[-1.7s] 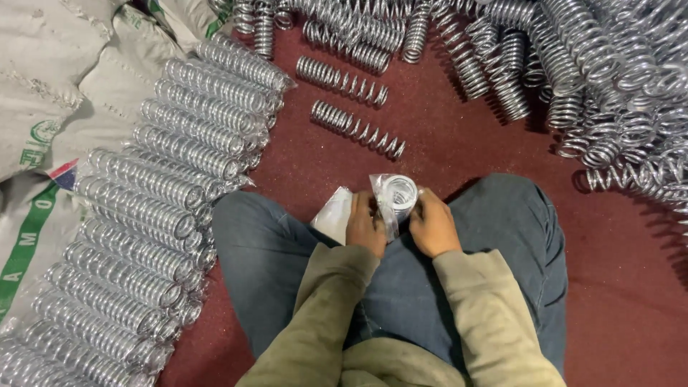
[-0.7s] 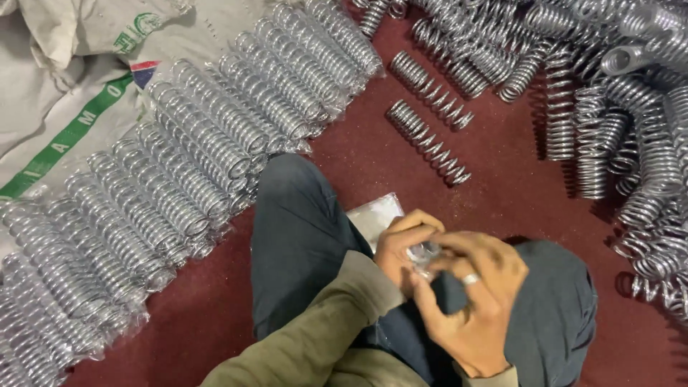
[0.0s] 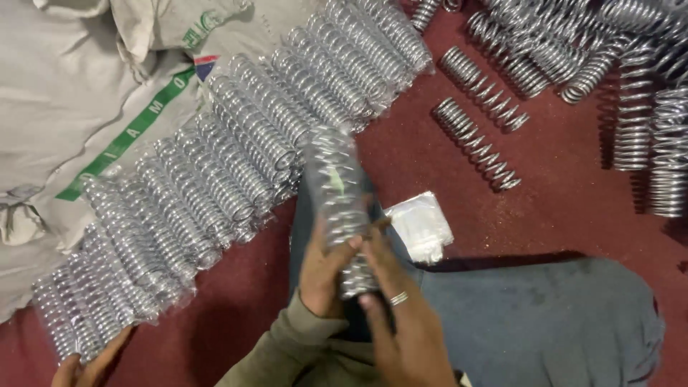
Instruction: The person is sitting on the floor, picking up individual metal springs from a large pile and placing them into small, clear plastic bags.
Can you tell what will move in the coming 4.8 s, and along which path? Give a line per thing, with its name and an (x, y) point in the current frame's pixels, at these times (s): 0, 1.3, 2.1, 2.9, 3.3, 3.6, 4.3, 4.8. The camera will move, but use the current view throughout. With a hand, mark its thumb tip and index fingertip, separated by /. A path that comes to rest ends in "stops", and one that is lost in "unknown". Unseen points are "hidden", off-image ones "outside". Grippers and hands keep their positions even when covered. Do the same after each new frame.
silver coil spring: (476, 144) (470, 183) (484, 229) (499, 227) stops
clear plastic bag: hidden hidden hidden (451, 328) (445, 316) (497, 300) (562, 221) (521, 281)
left hand: (361, 241)/(351, 195) (411, 213)/(404, 199) (401, 196)/(402, 186) (482, 286)/(480, 264) (463, 232)/(468, 259) (494, 210)/(492, 217) (486, 255)/(480, 251) (469, 239)/(466, 241)
right hand: (365, 298)/(365, 247) (465, 240)/(478, 213) (478, 209)/(517, 196) (497, 268)/(501, 267) (497, 274)/(490, 282) (541, 213)/(538, 227) (515, 228)/(509, 210) (502, 223)/(500, 221)

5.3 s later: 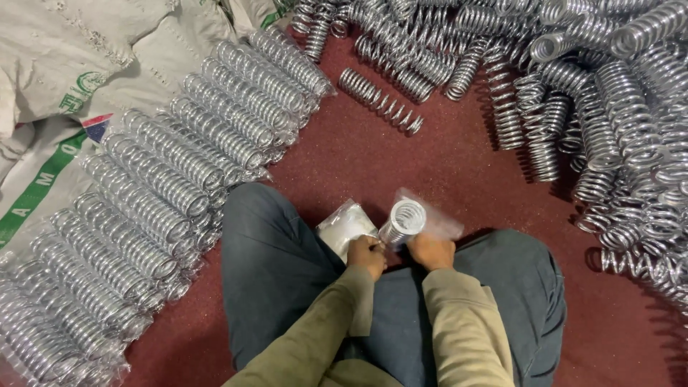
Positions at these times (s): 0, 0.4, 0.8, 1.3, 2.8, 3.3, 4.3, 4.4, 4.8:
silver coil spring: (403, 221) (409, 230) (377, 205) (389, 269) (32, 328) stops
silver coil spring: (381, 102) (381, 102) (381, 102) (381, 102) (381, 102) (377, 127) (395, 225) stops
clear plastic bag: (421, 220) (435, 220) (386, 199) (405, 269) (32, 328) stops
clear plastic bag: hidden hidden hidden hidden hidden hidden (367, 213) (368, 243) (400, 340)
left hand: (382, 246)/(383, 247) (398, 251)/(392, 216) (387, 239)/(371, 210) (409, 279)/(416, 254) (239, 238)/(236, 217) (326, 219)/(318, 213) (351, 199)/(341, 198) (364, 230)/(348, 210) (414, 299)/(410, 278)
right hand: (412, 236)/(420, 242) (413, 245)/(414, 223) (382, 262)/(394, 218) (388, 283)/(389, 282) (385, 181)/(385, 154) (385, 184)/(386, 160) (372, 233)/(396, 177) (375, 228)/(380, 219) (422, 276)/(431, 280)

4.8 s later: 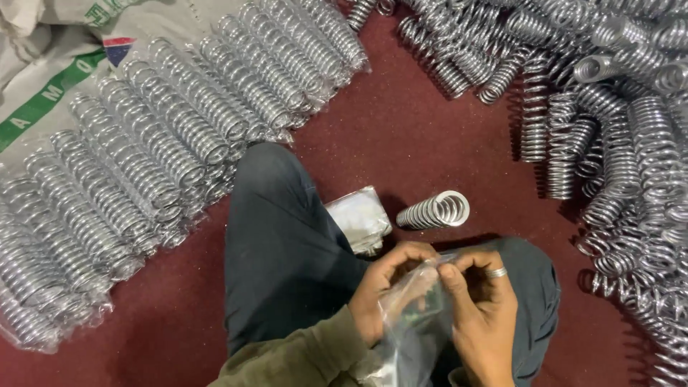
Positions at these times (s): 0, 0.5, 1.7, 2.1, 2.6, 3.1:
silver coil spring: (434, 212) (434, 212) (434, 212) (420, 208) (403, 161) (266, 198)
clear plastic bag: (414, 322) (400, 295) (447, 193) (427, 210) (432, 165) (405, 220)
left hand: (436, 285)/(433, 265) (417, 220)/(422, 231) (412, 188)/(409, 201) (395, 207)/(385, 203) (417, 220)/(403, 199) (420, 232)/(426, 209)
right hand: (446, 264)/(454, 271) (459, 244)/(452, 247) (434, 206)/(431, 210) (429, 215)/(432, 211) (399, 239)/(420, 201) (402, 227)/(409, 235)

